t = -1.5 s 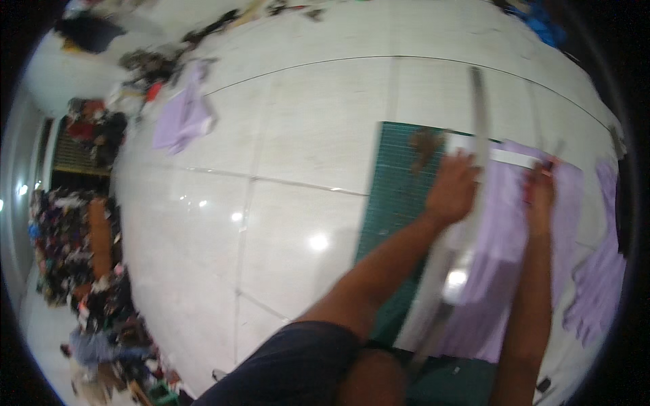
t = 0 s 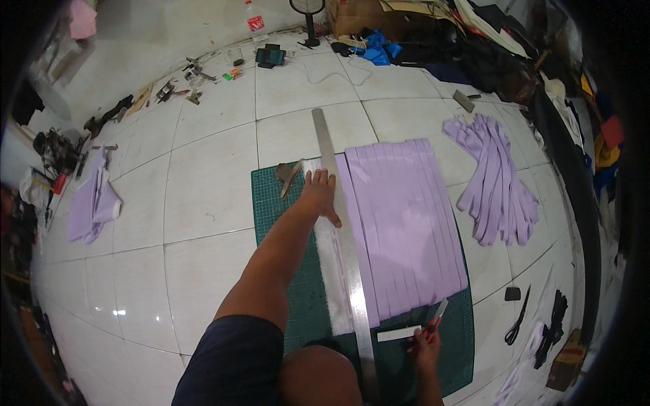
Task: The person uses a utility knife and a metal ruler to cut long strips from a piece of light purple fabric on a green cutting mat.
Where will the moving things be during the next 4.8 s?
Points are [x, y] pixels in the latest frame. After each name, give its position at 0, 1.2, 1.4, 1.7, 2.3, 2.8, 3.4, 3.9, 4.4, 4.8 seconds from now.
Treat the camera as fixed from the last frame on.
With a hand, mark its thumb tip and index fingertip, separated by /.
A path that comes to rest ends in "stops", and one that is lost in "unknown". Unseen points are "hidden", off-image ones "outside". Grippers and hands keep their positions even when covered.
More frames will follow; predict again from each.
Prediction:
red utility knife: [435, 322] [428, 312] [433, 316] [426, 315] [421, 314] [421, 314] [395, 283] [354, 245] [363, 274] [376, 357]
long metal ruler: [345, 233] [341, 253] [347, 261] [344, 262] [342, 262] [341, 262] [344, 253] [342, 242] [348, 250] [350, 257]
small white spacer strip: [399, 333] [391, 326] [397, 327] [390, 327] [389, 325] [389, 325] [433, 340] stops
right hand: [418, 330]/[422, 330] [416, 323]/[418, 321] [418, 324]/[418, 323] [409, 323]/[411, 322] [405, 321]/[409, 321] [406, 323]/[410, 321] [391, 301]/[398, 295] [353, 266]/[360, 259] [361, 291]/[368, 287] [375, 370]/[383, 370]

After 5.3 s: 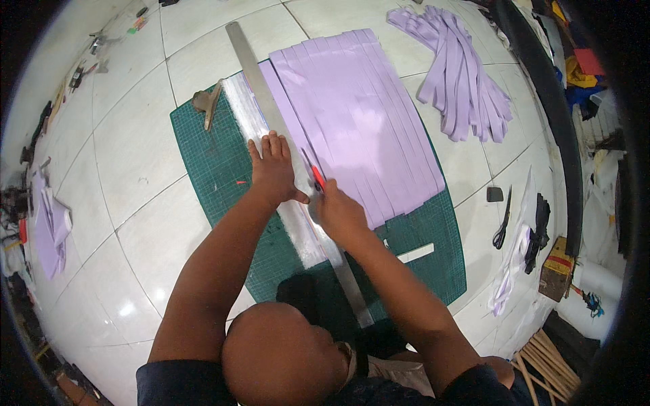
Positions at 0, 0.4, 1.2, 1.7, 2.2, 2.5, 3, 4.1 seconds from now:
red utility knife: [317, 177] [301, 159] [360, 277] [309, 162] [299, 159] [303, 160] [300, 158] [420, 226]
long metal ruler: [291, 157] [286, 155] [301, 176] [292, 157] [287, 157] [286, 157] [289, 158] [284, 175]
right hand: [320, 199]/[330, 193] [304, 183]/[312, 173] [366, 293]/[374, 289] [309, 189]/[321, 179] [304, 184]/[313, 173] [307, 187]/[315, 176] [306, 184]/[312, 175] [414, 239]/[420, 233]

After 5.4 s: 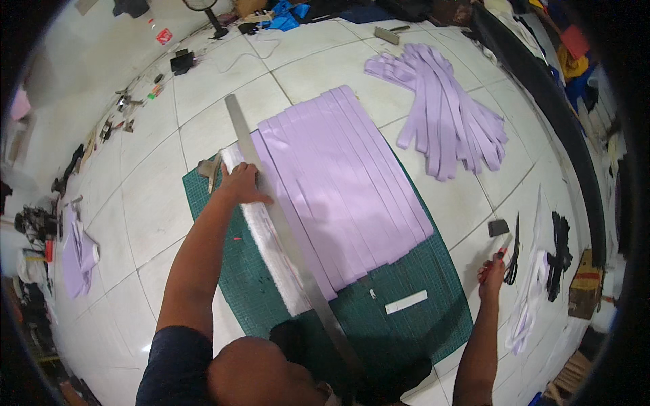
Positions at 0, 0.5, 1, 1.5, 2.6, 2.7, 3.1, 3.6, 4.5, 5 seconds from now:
red utility knife: [501, 253] [316, 186] [261, 146] [271, 172] [269, 157] [266, 154] [262, 149] [278, 184] [260, 149] [285, 196]
long metal ruler: [283, 225] [283, 204] [284, 207] stops
left hand: [268, 206]/[253, 169] [267, 201]/[248, 149] unknown
right hand: [498, 253]/[492, 259] [318, 204]/[327, 197] [264, 162]/[272, 156] [275, 189]/[283, 180] [270, 175]/[281, 171] [267, 172]/[278, 168] [262, 166]/[273, 160] [281, 200]/[290, 194] [262, 164]/[272, 158] [291, 217]/[299, 208]

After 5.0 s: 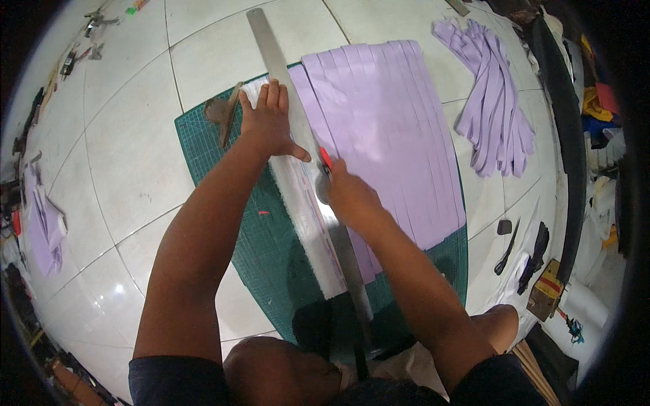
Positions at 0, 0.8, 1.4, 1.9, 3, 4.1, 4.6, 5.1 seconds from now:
red utility knife: [325, 158] [298, 92] [303, 100] [361, 268] [400, 317] [361, 284] [350, 291] [346, 288]
long metal ruler: [311, 162] [313, 161] [310, 163] [310, 172] [301, 181] [306, 168] [290, 168] [281, 160]
light purple fabric strip: [320, 137] [320, 137] [320, 137] [320, 137] [327, 180] [354, 235] stops
left hand: [302, 162]/[280, 86] [303, 162]/[283, 88] [303, 163]/[283, 87] [299, 161]/[280, 85] [293, 68]/[286, 60] [239, 161]/[228, 147] [254, 144]/[244, 119] [279, 152]/[269, 119]
right hand: [333, 188]/[340, 176] [297, 115]/[310, 110] [309, 125]/[317, 116] [365, 287]/[373, 282] [392, 332]/[396, 330] [346, 300]/[364, 287] [336, 306]/[353, 291] [332, 304]/[349, 291]

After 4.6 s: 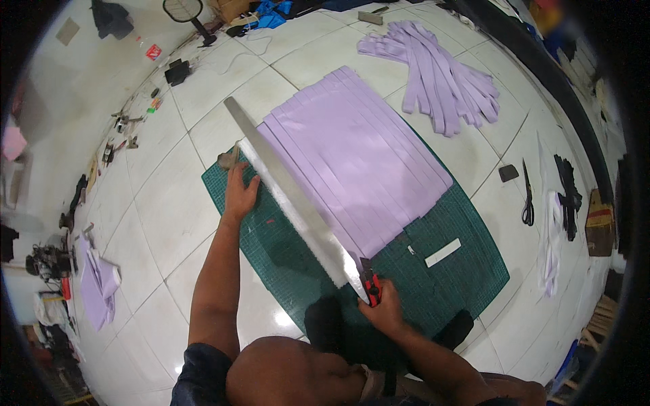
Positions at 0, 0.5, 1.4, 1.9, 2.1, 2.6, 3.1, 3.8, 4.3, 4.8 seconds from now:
red utility knife: [371, 284] [366, 284] [433, 238] [467, 246] [456, 241] [412, 242] [412, 241] [423, 243] [336, 115] [299, 102]
long metal ruler: [296, 197] [291, 196] [292, 224] [301, 225] [305, 224] [306, 222] [308, 222] [308, 211] [305, 197] [306, 192]
small white spacer strip: [443, 253] [443, 253] [443, 253] [442, 257] [423, 258] [382, 261] [381, 261] [389, 263] [303, 138] [275, 122]
left hand: [256, 178]/[246, 163] [276, 180]/[264, 160] [271, 186]/[259, 163] [286, 196]/[263, 158] [286, 198]/[262, 158] [288, 197]/[264, 157] [289, 197]/[264, 158] [276, 158]/[261, 148] [268, 156]/[259, 146] [269, 158]/[261, 147]
right hand: [360, 302]/[374, 284] [358, 303]/[371, 286] [421, 249]/[427, 247] [446, 255]/[460, 250] [433, 254]/[442, 247] [393, 255]/[402, 247] [392, 254]/[401, 246] [403, 252]/[412, 244] [323, 128]/[332, 129] [290, 114]/[298, 116]

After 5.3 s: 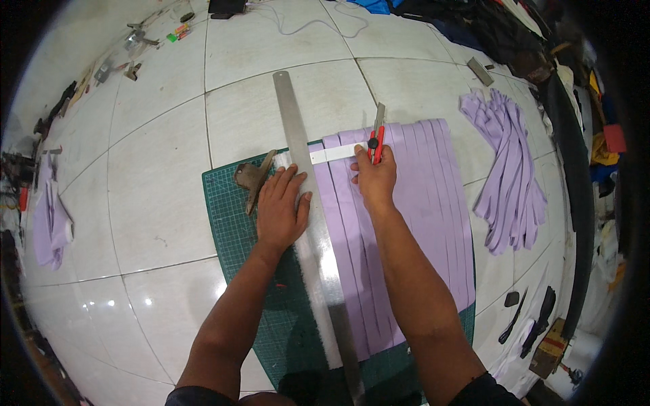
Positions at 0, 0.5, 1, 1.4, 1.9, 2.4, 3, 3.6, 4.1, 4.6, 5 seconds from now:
red utility knife: [377, 139] [389, 138] [429, 332] [410, 338] [417, 338] [382, 305] [337, 267] [339, 268] [347, 297] [367, 374] [362, 304]
long metal ruler: [317, 225] [319, 230] [324, 272] [320, 276] [327, 290] [326, 278] [325, 266] [324, 265] [331, 273] [335, 283] [332, 266]
small white spacer strip: [337, 152] [347, 149] [391, 345] [380, 350] [386, 351] [425, 362] stops
left hand: [306, 195]/[303, 175] [309, 195]/[304, 175] [304, 183]/[299, 163] [304, 178]/[298, 159] [324, 265]/[314, 222] [327, 314]/[315, 249] [326, 310]/[318, 245] [325, 309]/[317, 246] [328, 312]/[322, 248] stops
right hand: [357, 147]/[365, 153] [371, 143]/[378, 147] [409, 338]/[414, 332] [395, 345]/[400, 338] [405, 345]/[411, 338] [377, 324]/[385, 314] [338, 291]/[347, 281] [339, 287]/[347, 279] [348, 319]/[355, 306] [369, 391]/[376, 387] [360, 326]/[370, 320]

